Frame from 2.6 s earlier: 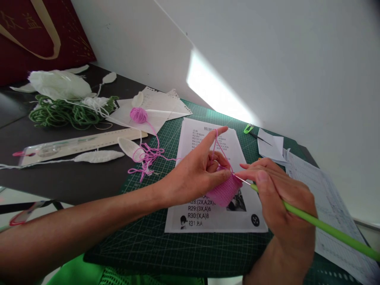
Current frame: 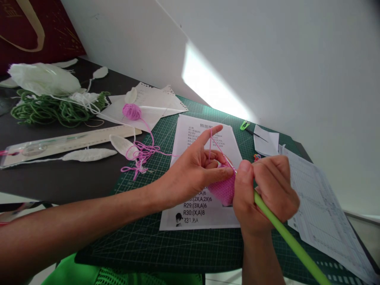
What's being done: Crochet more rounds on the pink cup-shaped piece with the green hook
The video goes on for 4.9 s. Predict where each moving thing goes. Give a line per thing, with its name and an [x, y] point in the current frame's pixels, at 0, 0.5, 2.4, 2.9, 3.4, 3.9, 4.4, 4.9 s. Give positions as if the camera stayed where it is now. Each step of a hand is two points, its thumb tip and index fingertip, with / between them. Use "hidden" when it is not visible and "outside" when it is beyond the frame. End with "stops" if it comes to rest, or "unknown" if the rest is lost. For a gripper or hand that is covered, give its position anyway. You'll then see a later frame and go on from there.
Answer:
pink cup-shaped crochet piece: [223, 188] [225, 188] [229, 199] [225, 193] [227, 185] [234, 172] stops
green-handled crochet hook: [274, 220] [279, 205] [292, 220] [288, 213] [280, 218] [292, 202] [292, 185] [279, 173]
pink working yarn strand: [211, 136] [211, 134] [217, 148] [215, 144] [212, 147] [216, 149] [213, 148] [212, 146]
left hand: [245, 172]/[225, 128] [243, 177]/[223, 126] [247, 181]/[236, 145] [243, 180]/[235, 139] [224, 153]/[233, 146] [229, 159]/[237, 156] [227, 158]/[233, 154] [226, 157]/[233, 153]
right hand: [240, 164]/[245, 192] [252, 162]/[239, 181] [255, 169]/[261, 200] [262, 170]/[238, 177] [266, 175]/[244, 175] [279, 160]/[250, 165] [281, 151]/[250, 166] [272, 142]/[244, 158]

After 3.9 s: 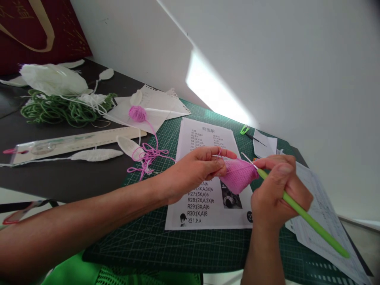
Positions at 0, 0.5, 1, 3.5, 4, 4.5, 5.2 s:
pink cup-shaped crochet piece: [238, 175] [236, 178] [235, 176] outside outside hidden hidden
green-handled crochet hook: [292, 203] [292, 188] [279, 176] outside outside hidden hidden
pink working yarn strand: [220, 153] [217, 152] [216, 150] [129, 206] outside hidden hidden
left hand: [234, 162]/[240, 160] [232, 161]/[237, 158] [230, 160]/[236, 156] [137, 211]/[147, 180] unknown
right hand: [280, 165]/[253, 169] [282, 156]/[252, 169] [273, 148]/[246, 162] outside [283, 261]/outside unknown

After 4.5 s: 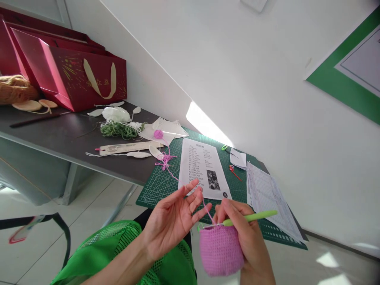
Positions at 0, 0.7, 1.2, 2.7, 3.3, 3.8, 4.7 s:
pink cup-shaped crochet piece: [221, 249] [218, 219] [206, 161] [203, 157] stops
green-handled crochet hook: [245, 219] [251, 216] [226, 154] [220, 157] [221, 161] [224, 162] [224, 156]
pink working yarn strand: [201, 196] [194, 202] [202, 144] [202, 141] stops
left hand: [187, 188]/[196, 180] [207, 205]/[206, 219] [208, 141]/[210, 141] [208, 150]/[212, 145] stops
right hand: [224, 200]/[221, 227] [232, 191]/[225, 210] [218, 140]/[212, 151] [211, 146]/[208, 154] [211, 149]/[208, 154] [213, 149]/[210, 155] [214, 148]/[208, 153]

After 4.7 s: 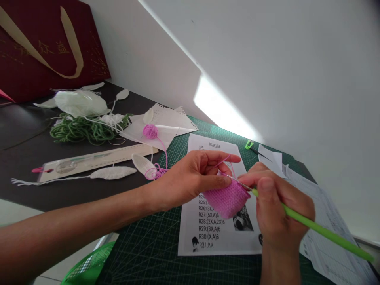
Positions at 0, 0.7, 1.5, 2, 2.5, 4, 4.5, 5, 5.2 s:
pink cup-shaped crochet piece: [227, 199] [221, 186] [225, 189] [226, 193] [229, 196] [231, 206] stops
green-handled crochet hook: [296, 216] [282, 225] [262, 228] [301, 235] [292, 234] [286, 238] [300, 227] [285, 236] [281, 230]
pink working yarn strand: [226, 159] [220, 156] [221, 155] [219, 153] [225, 159] [226, 164] stops
left hand: [238, 181]/[247, 163] [224, 171]/[230, 155] [240, 178]/[238, 155] [236, 173]/[237, 153] [239, 183]/[244, 161] [244, 189]/[249, 164] [243, 189]/[250, 168] stops
right hand: [258, 179]/[239, 187] [237, 176]/[234, 195] [248, 186]/[237, 186] [252, 182]/[254, 207] [255, 182]/[246, 195] [263, 191]/[257, 216] [280, 187]/[274, 220] [258, 188]/[259, 217] [259, 186]/[253, 207]

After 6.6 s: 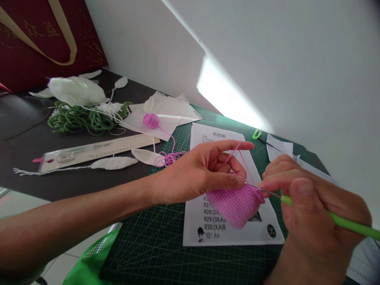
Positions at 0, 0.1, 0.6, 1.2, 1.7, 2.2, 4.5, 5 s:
pink cup-shaped crochet piece: [236, 204] [234, 204] [234, 190] [235, 179] [227, 182] [237, 197] [236, 202] [239, 205]
green-handled crochet hook: [321, 214] [319, 215] [306, 217] [279, 227] [317, 223] hidden hidden [299, 220]
pink working yarn strand: [237, 148] [237, 148] [234, 145] [227, 149] [223, 146] [233, 153] [232, 157] [235, 155]
left hand: [255, 183]/[261, 148] [254, 182]/[259, 147] [249, 180]/[249, 142] [255, 169]/[247, 144] [249, 168]/[244, 164] [255, 181]/[258, 155] [262, 191]/[262, 162] [262, 195]/[263, 155]
right hand: [289, 182]/[264, 195] [286, 183]/[264, 191] [259, 179]/[252, 191] [267, 177]/[253, 183] [277, 173]/[272, 201] unknown

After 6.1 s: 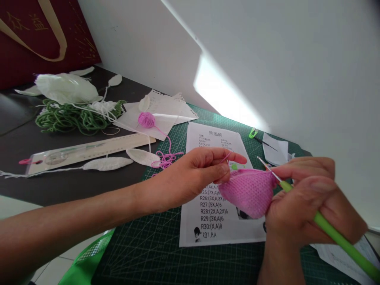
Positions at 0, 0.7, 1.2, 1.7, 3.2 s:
pink cup-shaped crochet piece: [249, 192] [242, 192] [255, 184] [268, 178] [242, 186]
green-handled crochet hook: [317, 218] [301, 197] [309, 180] [316, 174] [290, 178]
pink working yarn strand: [228, 157] [215, 137] [196, 120] [190, 113] [231, 153]
left hand: [238, 167]/[252, 166] [228, 145]/[235, 133] [198, 119]/[207, 109] [186, 106]/[190, 109] [236, 145]/[250, 141]
right hand: [320, 178]/[274, 179] [274, 158]/[253, 179] [276, 149]/[270, 169] [291, 148]/[283, 162] [260, 149]/[254, 170]

